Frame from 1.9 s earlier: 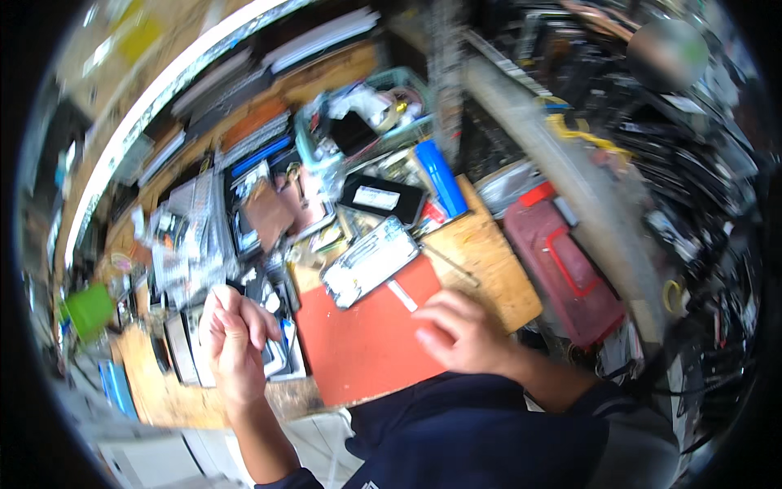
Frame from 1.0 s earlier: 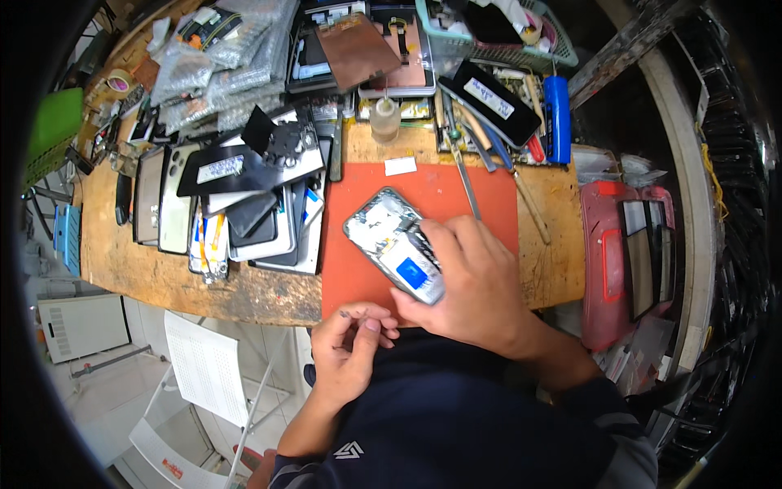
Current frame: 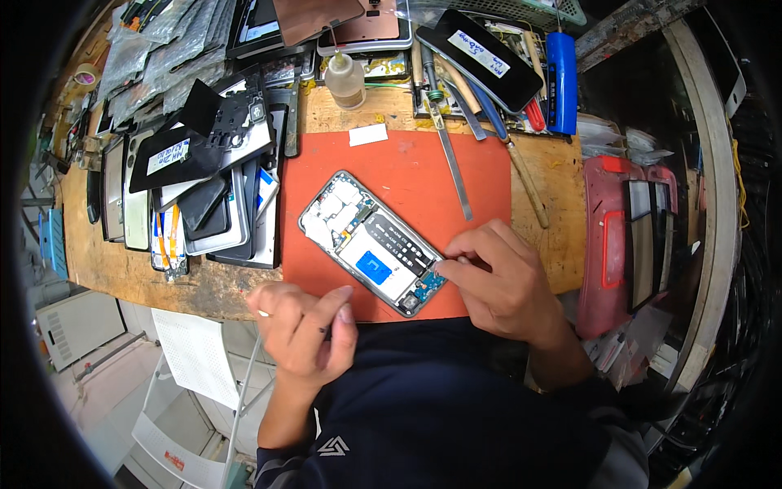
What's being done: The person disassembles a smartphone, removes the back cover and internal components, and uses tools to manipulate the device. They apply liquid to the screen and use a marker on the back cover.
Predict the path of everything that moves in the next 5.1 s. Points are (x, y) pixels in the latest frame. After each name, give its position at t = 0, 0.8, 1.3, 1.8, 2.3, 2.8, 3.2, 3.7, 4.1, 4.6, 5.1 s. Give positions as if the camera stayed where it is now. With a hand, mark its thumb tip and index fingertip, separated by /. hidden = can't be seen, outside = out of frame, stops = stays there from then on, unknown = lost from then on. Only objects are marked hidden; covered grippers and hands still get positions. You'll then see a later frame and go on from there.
opened smartphone chassis: (373, 243) (370, 246) (425, 195) (376, 237) (367, 243) (358, 265) (367, 253) (367, 253) (367, 253) (363, 259) (363, 263)
worn wooden-handled scraper with wide blade: (527, 181) (527, 181) (527, 181) (527, 181) (527, 181) (527, 181) (530, 184) (485, 255) (469, 264) (455, 281) (443, 283)
left hand: (344, 311)/(345, 291) (308, 303)/(300, 316) (327, 294)/(320, 308) (375, 288)/(364, 247) (370, 296)/(358, 257) (384, 309)/(350, 268) (443, 353)/(455, 329) (421, 233)/(432, 210) (390, 218)/(393, 231) (378, 293)/(363, 239) (385, 297)/(382, 246)
right hand: (459, 273)/(440, 263) (407, 328)/(404, 262) (471, 235)/(468, 222) (442, 265)/(421, 251) (429, 272)/(413, 253) (445, 259)/(452, 233) (536, 204)/(543, 191) (493, 269)/(507, 256) (489, 278)/(500, 262) (452, 293)/(458, 276) (445, 297)/(446, 276)

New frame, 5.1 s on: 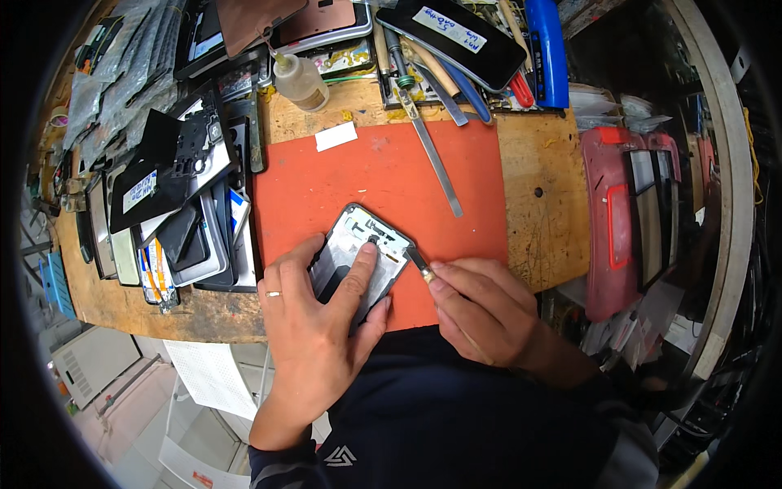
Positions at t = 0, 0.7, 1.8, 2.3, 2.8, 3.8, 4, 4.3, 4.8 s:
opened smartphone chassis: (352, 271) (356, 272) (353, 259) (358, 244) (345, 289) (341, 274) (341, 274) (354, 274) (355, 271)
worn wooden-handled scraper with wide blade: (437, 287) (437, 266) hidden hidden hidden hidden hidden hidden hidden
light wooden-handled chisel with narrow blade: hidden hidden hidden hidden hidden (494, 272) (469, 321) (471, 300) (437, 283)
left hand: (379, 304)/(369, 252) (378, 309)/(370, 255) (377, 295)/(362, 250) (379, 273)/(365, 240) (371, 280)/(328, 217) (384, 269)/(395, 268) (371, 278)/(373, 287) (377, 298)/(360, 263) (377, 305)/(368, 252)
right hand: (443, 299)/(440, 279) (442, 292)/(443, 275) (597, 58)/(592, 44) unknown

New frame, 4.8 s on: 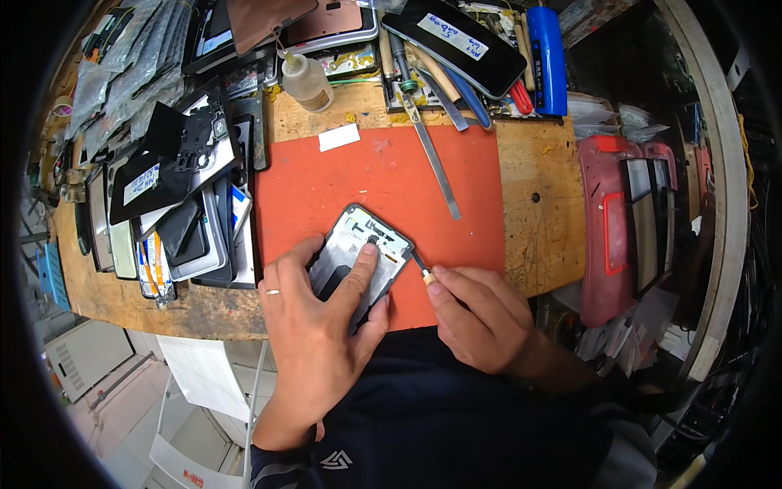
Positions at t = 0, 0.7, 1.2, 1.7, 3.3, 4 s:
opened smartphone chassis: (353, 271) (354, 269) (354, 269) (354, 269) (348, 293) (348, 293)
light wooden-handled chisel with narrow blade: (434, 285) (422, 269) (425, 269) (415, 260) (488, 291) (505, 251)
left hand: (374, 306)/(366, 253) (379, 308)/(370, 255) (378, 311)/(371, 257) (379, 310)/(373, 258) (336, 213)/(339, 213) (390, 342)/(395, 293)
right hand: (441, 302)/(439, 281) (437, 294)/(432, 271) (439, 294)/(432, 269) (432, 293)/(423, 260) (480, 293)/(473, 267) (494, 256)/(495, 245)

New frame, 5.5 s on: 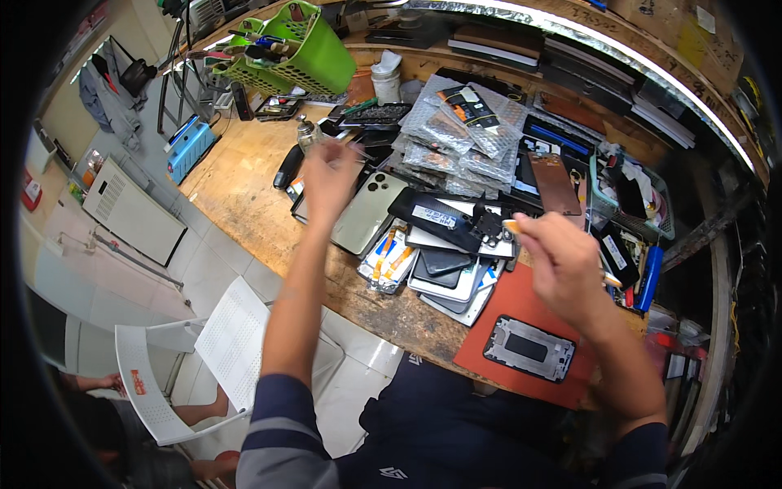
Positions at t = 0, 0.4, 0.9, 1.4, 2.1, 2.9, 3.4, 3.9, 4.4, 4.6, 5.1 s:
small glass bottle with metal pump top: (309, 137) (302, 122) (321, 261) (341, 261) (340, 263) (338, 262) (332, 253) stops
thin brush applicator with orange tip: (560, 252) (564, 253) (470, 242) (411, 221) (406, 219) (399, 203) (432, 234) (548, 317) (535, 346) (535, 358) (536, 368)
left hand: (354, 145)/(336, 148) (317, 126)/(299, 127) (333, 275)/(303, 253) (363, 266)/(319, 245) (364, 267)/(321, 249) (363, 266)/(321, 247) (346, 272)/(307, 255) (512, 422)/(535, 391) (490, 431)/(510, 417) (444, 361)/(467, 346) (450, 350)/(475, 335)
right hand: (524, 240)/(517, 219) (532, 242)/(525, 224) (433, 246)/(427, 232) (353, 241)/(354, 237) (359, 242)/(358, 237) (348, 243)/(346, 236) (378, 247)/(373, 238) (512, 326)/(508, 319) (494, 361)/(489, 353) (499, 365)/(489, 358) (501, 380)/(500, 372)

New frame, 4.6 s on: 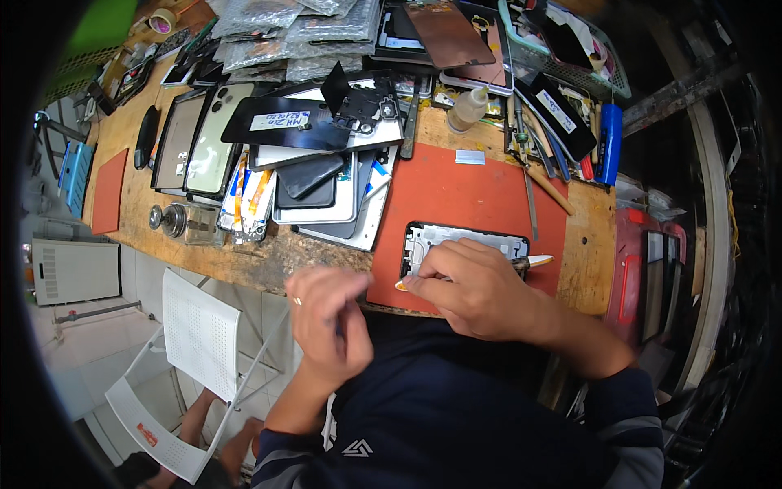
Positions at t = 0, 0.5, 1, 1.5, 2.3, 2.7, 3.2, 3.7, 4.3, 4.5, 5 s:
light wooden-handled chisel with narrow blade: (545, 186) (545, 186) (545, 186) (545, 186) (545, 186) (545, 186) (545, 186) (559, 212) (572, 257) (546, 288) (544, 317)
thin brush applicator with orange tip: (477, 271) (482, 281) (568, 294) (569, 290) (510, 221) (551, 247) hidden hidden hidden hidden hidden
left hand: (357, 306)/(371, 287) (357, 292)/(377, 270) (420, 323)/(449, 301) (454, 336)/(485, 301) (474, 333)/(493, 297) (481, 327)/(493, 298) unknown
right hand: (431, 290)/(414, 285) (441, 307)/(434, 299) (527, 311)/(520, 300) (533, 286)/(527, 283) (470, 249)/(455, 246) (548, 258)/(546, 248) (553, 215)/(562, 191) (566, 233)/(573, 218) (562, 257)/(579, 253) (536, 272)/(546, 259) (529, 318)/(539, 299)

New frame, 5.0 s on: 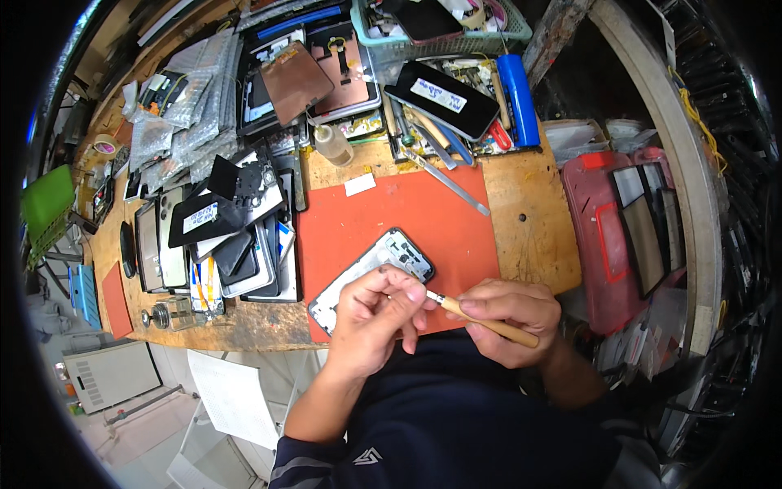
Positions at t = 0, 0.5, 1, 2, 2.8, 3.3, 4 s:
opened smartphone chassis: (370, 281) (383, 284) (385, 290) (379, 288) (387, 289) stops
light wooden-handled chisel with narrow blade: (484, 320) (463, 322) (461, 319) (446, 304) (460, 323) (462, 318) (450, 298)
left hand: (412, 287)/(414, 294) (398, 318)/(398, 275) (403, 324)/(400, 282) (414, 307)/(432, 271) (405, 322)/(403, 272) (410, 322)/(405, 277) (413, 321)/(409, 276)
right hand: (468, 324)/(463, 306) (456, 319)/(456, 298) (455, 313)/(452, 292) (444, 315)/(448, 296) (451, 318)/(451, 297) (450, 314)/(449, 290) (434, 296)/(430, 272)

